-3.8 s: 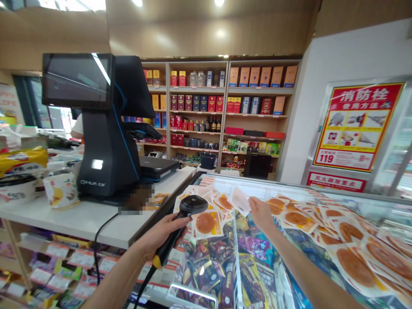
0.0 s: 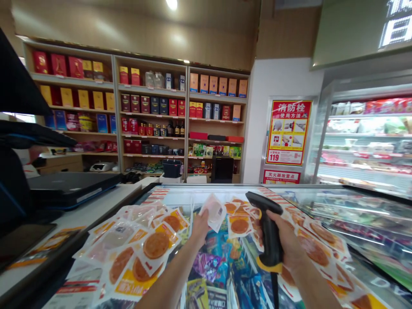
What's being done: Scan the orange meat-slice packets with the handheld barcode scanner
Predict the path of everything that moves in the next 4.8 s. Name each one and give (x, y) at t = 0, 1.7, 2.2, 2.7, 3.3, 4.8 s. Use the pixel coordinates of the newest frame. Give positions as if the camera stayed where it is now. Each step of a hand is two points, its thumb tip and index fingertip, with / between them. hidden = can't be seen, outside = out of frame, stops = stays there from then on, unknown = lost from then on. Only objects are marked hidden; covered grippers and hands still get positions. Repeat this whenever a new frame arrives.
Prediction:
black and yellow barcode scanner: (270, 229) (206, 249) hidden hidden (147, 278) (64, 271)
orange meat-slice packet: hidden hidden (239, 226) (237, 215) (223, 224) (172, 234)
left hand: (210, 210)/(214, 211) (208, 237)/(216, 239) unknown
right hand: (266, 214)/(259, 220) (204, 232)/(199, 229) (247, 233)/(236, 223) (242, 219)/(242, 213) (227, 227)/(225, 222) (180, 232)/(182, 230)

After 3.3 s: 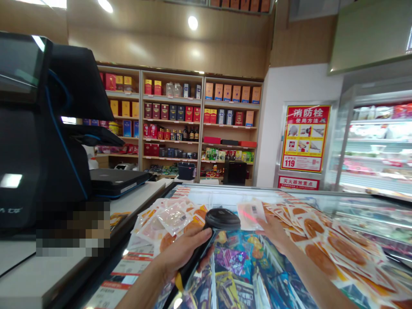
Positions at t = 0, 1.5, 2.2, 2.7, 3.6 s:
black and yellow barcode scanner: (205, 244) (138, 235) (176, 241) (203, 250) (124, 251)
orange meat-slice packet: (252, 215) (205, 222) hidden hidden hidden
left hand: (211, 228)/(213, 239) (149, 218)/(149, 234) (186, 222)/(186, 243) (210, 237)/(210, 254) (144, 228)/(140, 245)
right hand: (257, 218)/(253, 214) (213, 220)/(213, 220) (262, 201)/(260, 204) (263, 202)/(260, 204) unknown

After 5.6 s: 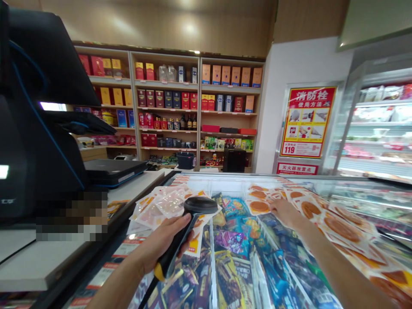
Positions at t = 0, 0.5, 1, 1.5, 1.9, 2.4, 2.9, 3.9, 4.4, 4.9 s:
black and yellow barcode scanner: (183, 231) (182, 229) (188, 239) (197, 231) (202, 229) (203, 234) (192, 225) (138, 228) (194, 227) (204, 229)
left hand: (190, 215)/(192, 231) (187, 214)/(190, 231) (196, 223)/(197, 240) (207, 216)/(209, 229) (212, 218)/(214, 230) (212, 223)/(214, 235) (202, 212)/(203, 227) (152, 210)/(151, 225) (203, 209)/(204, 228) (213, 211)/(214, 227)

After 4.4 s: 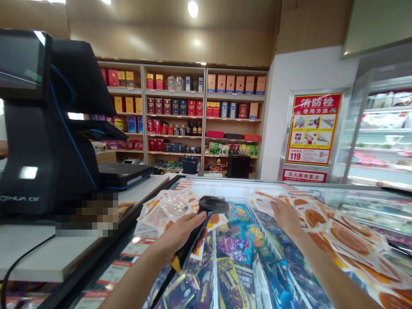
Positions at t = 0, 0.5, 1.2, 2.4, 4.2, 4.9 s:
black and yellow barcode scanner: (197, 227) (206, 230) (184, 223) (188, 226) (197, 238) (159, 223)
left hand: (206, 211)/(206, 229) (215, 213)/(216, 229) (194, 205)/(194, 223) (198, 209)/(197, 225) (207, 217)/(209, 233) (168, 204)/(168, 218)
right hand: (273, 203)/(271, 202) (272, 205)/(274, 213) (270, 205)/(272, 212) unknown

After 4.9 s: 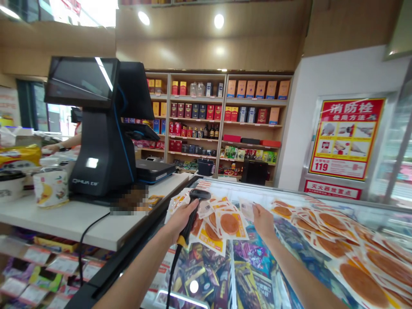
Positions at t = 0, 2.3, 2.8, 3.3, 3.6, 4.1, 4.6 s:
black and yellow barcode scanner: (191, 215) (226, 216) (208, 204) (213, 207) (218, 211) (236, 218) (229, 217)
left hand: (200, 199)/(198, 212) (229, 202)/(231, 216) (215, 191)/(214, 203) (219, 195)/(218, 207) (225, 199)/(223, 211) (242, 205)/(242, 218) (234, 204)/(236, 216)

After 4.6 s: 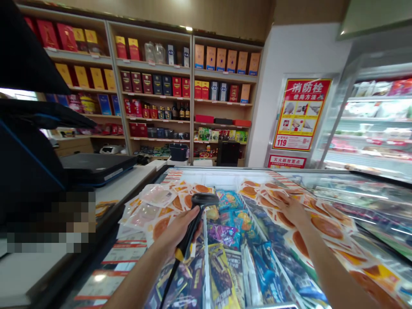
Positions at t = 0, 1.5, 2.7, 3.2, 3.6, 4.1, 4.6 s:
black and yellow barcode scanner: (194, 222) (199, 232) (194, 228) (144, 206) (149, 206) (187, 219) (193, 223)
orange meat-slice packet: (278, 197) (250, 194) (249, 194) hidden hidden hidden hidden
left hand: (199, 207)/(203, 217) (208, 219)/(208, 235) (201, 215)/(201, 229) (161, 197)/(154, 209) (163, 195)/(158, 207) (193, 202)/(194, 216) (198, 207)/(201, 222)
right hand: (278, 200)/(279, 197) (259, 187)/(253, 184) (259, 187)/(252, 185) (207, 197)/(202, 192) (221, 195)/(222, 187) (271, 198)/(272, 195) (264, 192)/(263, 187)

